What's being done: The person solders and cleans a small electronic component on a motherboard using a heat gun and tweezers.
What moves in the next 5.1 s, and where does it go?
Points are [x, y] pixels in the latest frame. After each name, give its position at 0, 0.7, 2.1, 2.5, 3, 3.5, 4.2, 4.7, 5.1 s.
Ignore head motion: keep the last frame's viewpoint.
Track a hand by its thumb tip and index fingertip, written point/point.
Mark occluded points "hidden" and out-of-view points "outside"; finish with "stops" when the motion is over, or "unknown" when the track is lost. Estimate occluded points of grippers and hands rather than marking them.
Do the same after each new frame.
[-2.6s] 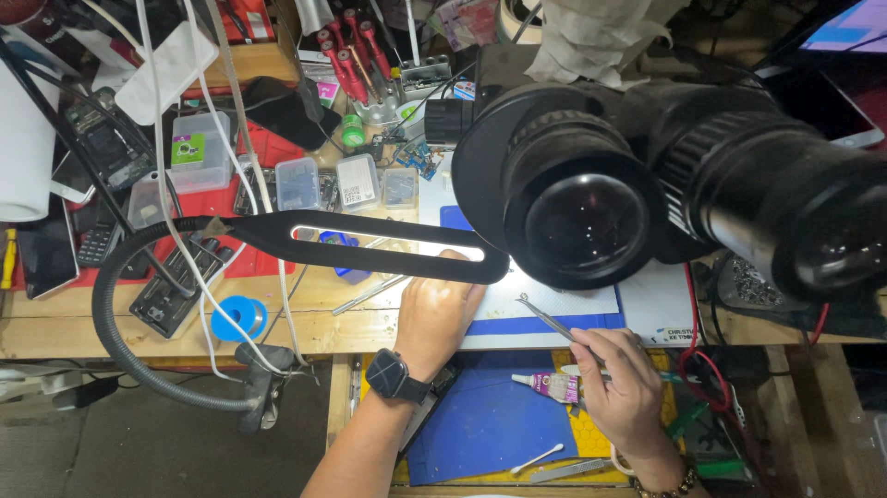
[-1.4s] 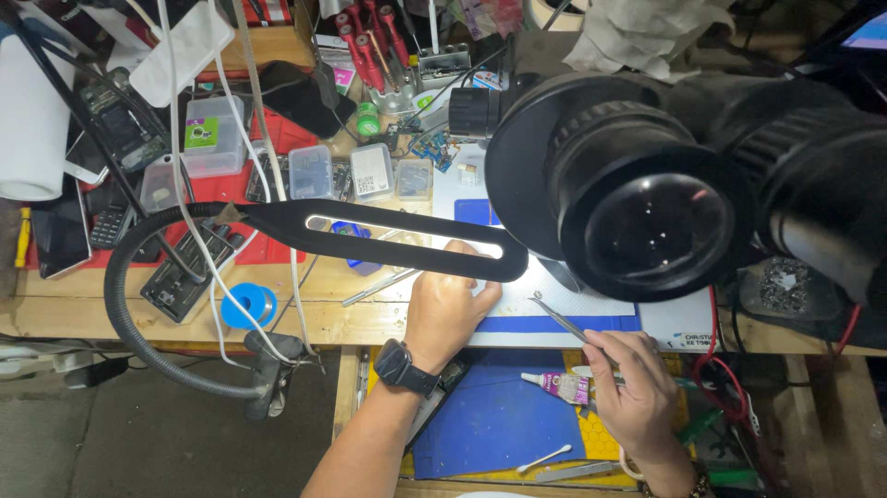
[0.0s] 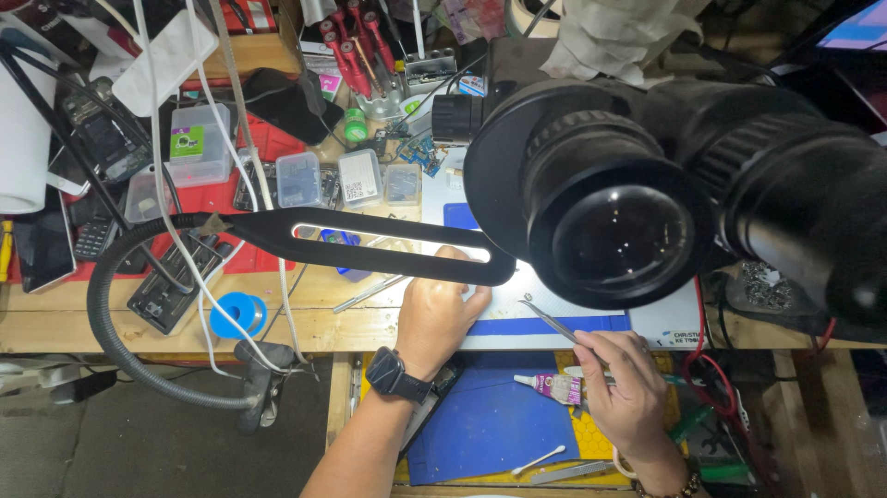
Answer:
curved metal tweezers: [560, 328] [560, 328] hidden [636, 269] [639, 311] [608, 364] [601, 363] stops
left hand: [488, 280]/[477, 275] [489, 282]/[477, 279] [500, 282]/[493, 271] stops
right hand: [576, 350]/[581, 333] [577, 349]/[583, 332] [571, 284]/[631, 234] [575, 282]/[647, 232] [583, 319]/[644, 268] [586, 366]/[616, 332] stops

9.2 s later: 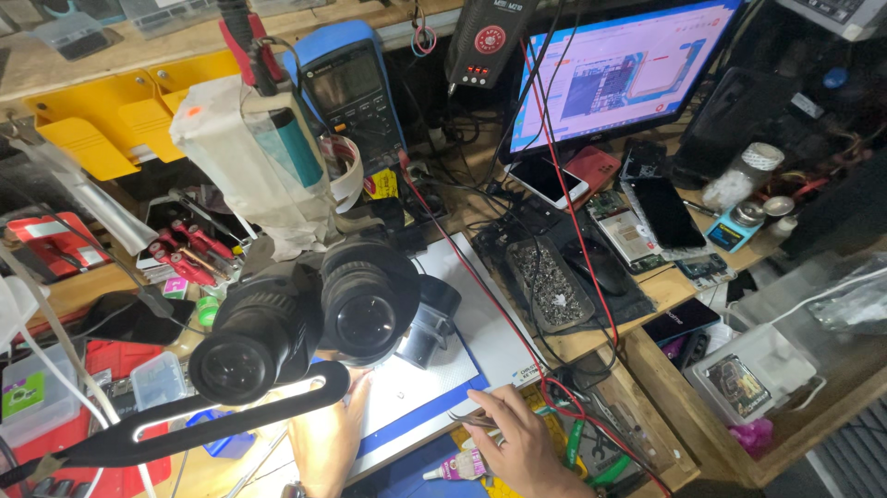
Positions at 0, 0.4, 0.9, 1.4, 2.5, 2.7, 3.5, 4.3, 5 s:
curved metal tweezers: [477, 422] [478, 421] [477, 422] [476, 423] [474, 423] [473, 423] outside outside hidden
left hand: [368, 380]/[361, 372] [370, 383]/[361, 376] [359, 383]/[348, 379] [359, 380]/[350, 386] [376, 403]/[341, 380] [371, 412]/[346, 383] [360, 408]/[350, 392] [358, 394]/[349, 384] [366, 394]/[349, 387]
right hand: [470, 427]/[472, 391] [472, 427]/[474, 391] [464, 421]/[468, 390] [462, 427]/[462, 395] [461, 429]/[460, 395] [461, 428]/[460, 395] outside outside outside

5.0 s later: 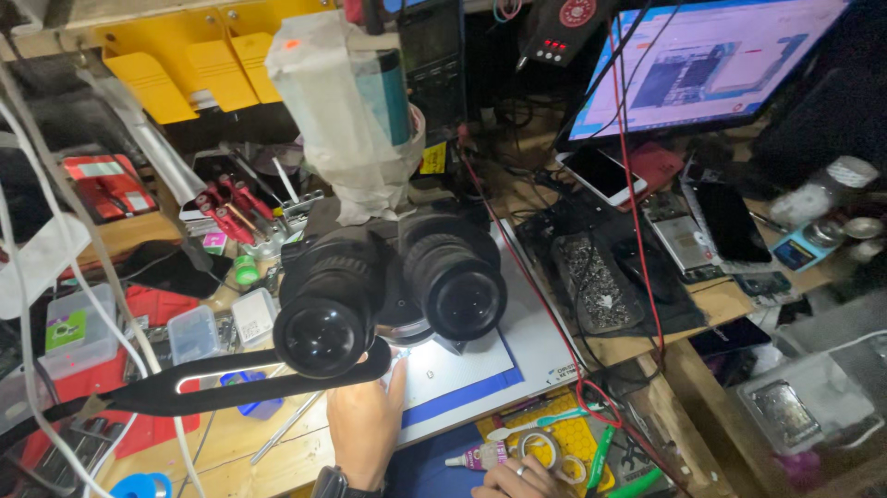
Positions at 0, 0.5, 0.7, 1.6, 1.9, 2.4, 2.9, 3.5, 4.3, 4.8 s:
left hand: [403, 364]/[388, 355] [401, 363]/[390, 355] [400, 363]/[390, 354] [399, 363]/[390, 358] [399, 364]/[392, 358] [400, 364]/[391, 358] [400, 366]/[390, 361] [401, 363]/[386, 360] [396, 377]/[384, 364] [387, 372]/[377, 359]
right hand: [488, 490]/[488, 491] [479, 489]/[496, 496] [480, 489]/[493, 495] [481, 493]/outside [479, 494]/[492, 497] [478, 492]/outside [478, 491]/outside [484, 494]/[486, 493] outside/[484, 486] outside

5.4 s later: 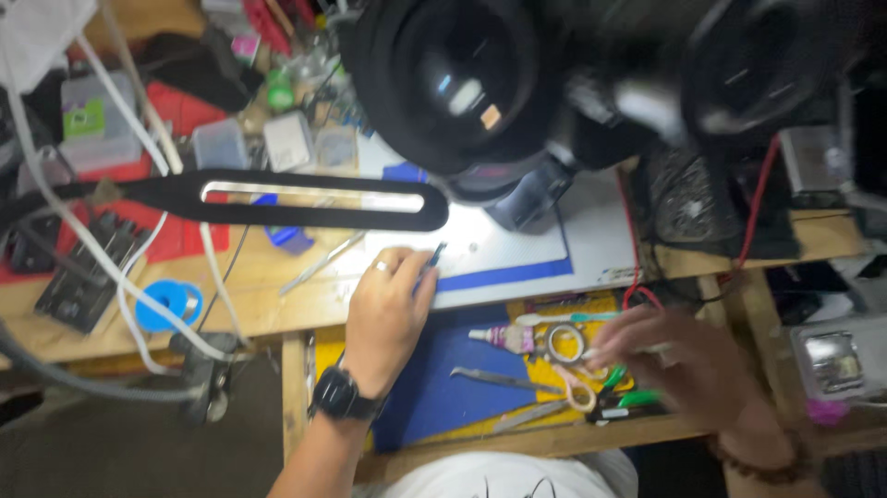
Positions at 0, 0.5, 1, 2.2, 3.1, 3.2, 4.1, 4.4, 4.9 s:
small blue circuit board: [434, 257] [441, 267] [439, 279] [430, 267] [425, 270] stops
white cotton swab: hidden hidden hidden outside [452, 281] [442, 270] [430, 264] stops
left hand: [434, 270]/[430, 254] [442, 285]/[433, 267] [442, 291]/[435, 271] [433, 288]/[425, 267] [431, 287]/[417, 269] [428, 283]/[418, 269] stops
right hand: [624, 363]/[623, 355] outside outside outside [470, 278]/[468, 268] [455, 266]/[455, 259] [443, 258]/[443, 254] stops

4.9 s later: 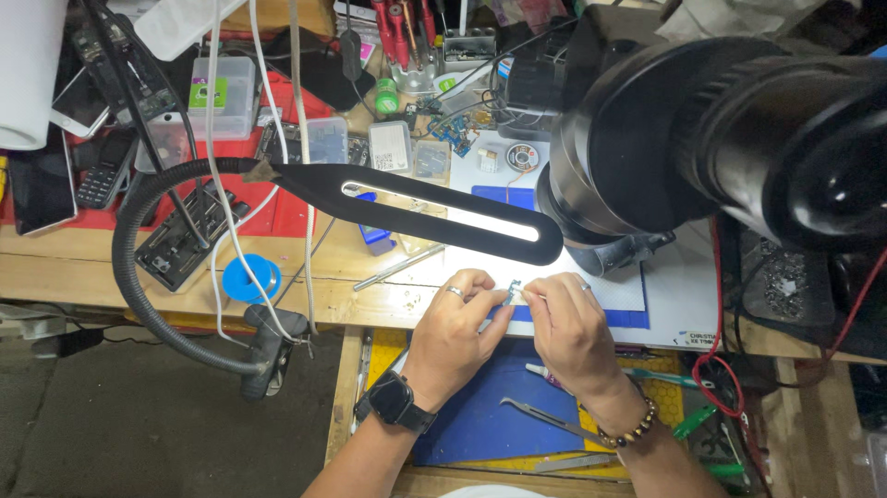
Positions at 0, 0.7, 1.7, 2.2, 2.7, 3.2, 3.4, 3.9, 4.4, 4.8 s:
white cotton swab: [524, 295] [524, 295] [524, 295] [523, 297] [552, 295] [597, 397] [590, 400] [599, 398] stops
left hand: [510, 310]/[503, 297] [510, 312]/[505, 298] [511, 313]/[506, 297] [511, 314]/[506, 298] [510, 313]/[505, 297] [510, 305]/[512, 290] [507, 299]/[509, 287] [513, 297]/[515, 284] stops
right hand: [531, 296]/[534, 294] [529, 291]/[533, 292] [529, 292]/[532, 293] [530, 294]/[533, 295] [548, 298]/[553, 295] [597, 405]/[600, 394] [603, 406]/[602, 393] [764, 447]/[763, 436] [725, 480]/[731, 468] [701, 491]/[698, 479]

